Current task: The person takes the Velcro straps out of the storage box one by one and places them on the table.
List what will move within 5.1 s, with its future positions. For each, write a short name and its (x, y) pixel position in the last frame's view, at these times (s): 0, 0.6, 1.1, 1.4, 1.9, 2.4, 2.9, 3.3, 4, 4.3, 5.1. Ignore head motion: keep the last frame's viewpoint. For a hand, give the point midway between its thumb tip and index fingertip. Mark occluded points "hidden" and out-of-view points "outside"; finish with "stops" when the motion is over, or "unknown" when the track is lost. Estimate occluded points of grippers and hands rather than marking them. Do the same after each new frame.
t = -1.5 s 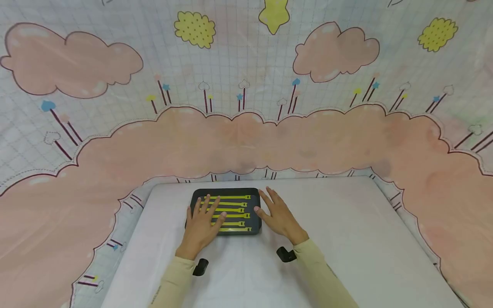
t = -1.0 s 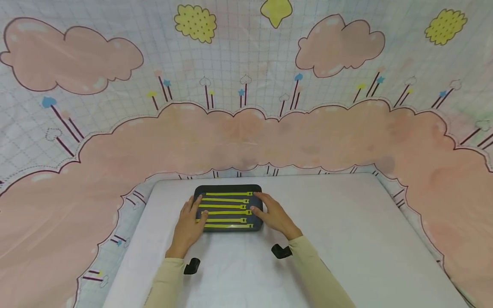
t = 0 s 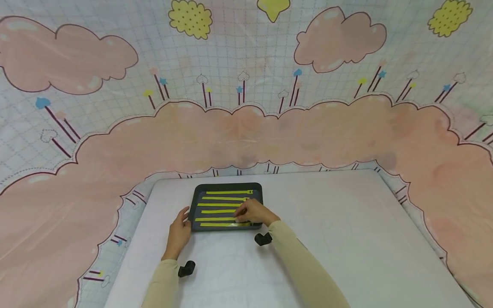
yellow Velcro strap: (226, 224) (227, 224) (227, 223) (227, 219) (230, 214) (236, 209) (241, 199) (250, 192) (276, 189) (280, 196) (274, 199)
right hand: (229, 219) (231, 224) (231, 223) (230, 222) (229, 217) (233, 211) (240, 203) (250, 196) (273, 193) (276, 195) (271, 202)

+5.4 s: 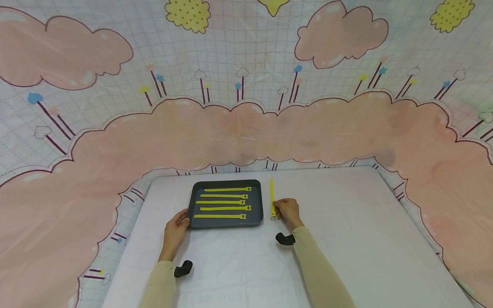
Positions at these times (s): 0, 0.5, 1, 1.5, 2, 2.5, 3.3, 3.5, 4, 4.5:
right hand: (268, 203) (270, 202) (271, 198) (260, 192) (241, 198) (229, 207) (224, 213) (226, 214) (228, 217) (227, 219)

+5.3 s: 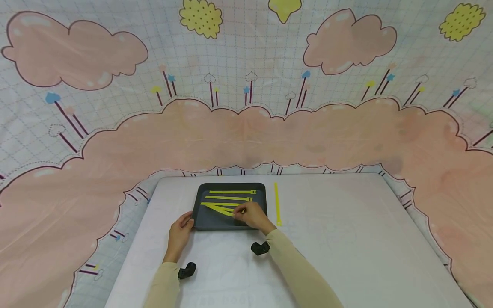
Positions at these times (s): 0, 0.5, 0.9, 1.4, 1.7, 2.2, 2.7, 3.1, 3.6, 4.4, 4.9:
yellow Velcro strap: (229, 214) (232, 207) (241, 199) (256, 192) (267, 192) (283, 191) (294, 197) (295, 202) (292, 203) stops
right hand: (228, 216) (231, 209) (239, 203) (253, 196) (263, 195) (277, 194) (287, 195) (290, 201) (290, 207) (294, 207) (288, 198)

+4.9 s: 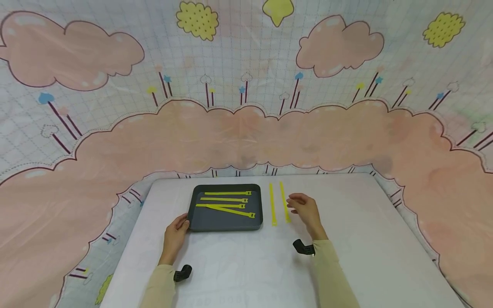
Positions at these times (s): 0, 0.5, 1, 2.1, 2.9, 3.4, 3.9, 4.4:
right hand: (283, 198) (265, 196) (244, 203) (229, 206) (230, 212) (232, 214) stops

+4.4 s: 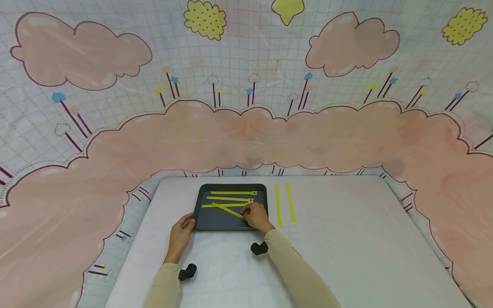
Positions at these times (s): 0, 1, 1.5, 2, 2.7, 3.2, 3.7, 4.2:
yellow Velcro strap: (235, 213) (236, 204) (242, 201) (254, 196) (276, 195) (296, 196) (307, 200) (308, 203)
right hand: (236, 217) (236, 209) (241, 206) (253, 201) (274, 201) (291, 200) (301, 204) (304, 207)

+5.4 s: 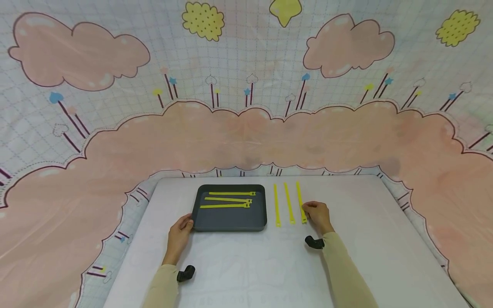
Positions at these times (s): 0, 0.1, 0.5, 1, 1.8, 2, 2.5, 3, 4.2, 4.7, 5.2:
right hand: (298, 206) (298, 206) (300, 205) (299, 203) (279, 199) (274, 200) (253, 201) (236, 203) (228, 202) (228, 204) (230, 208)

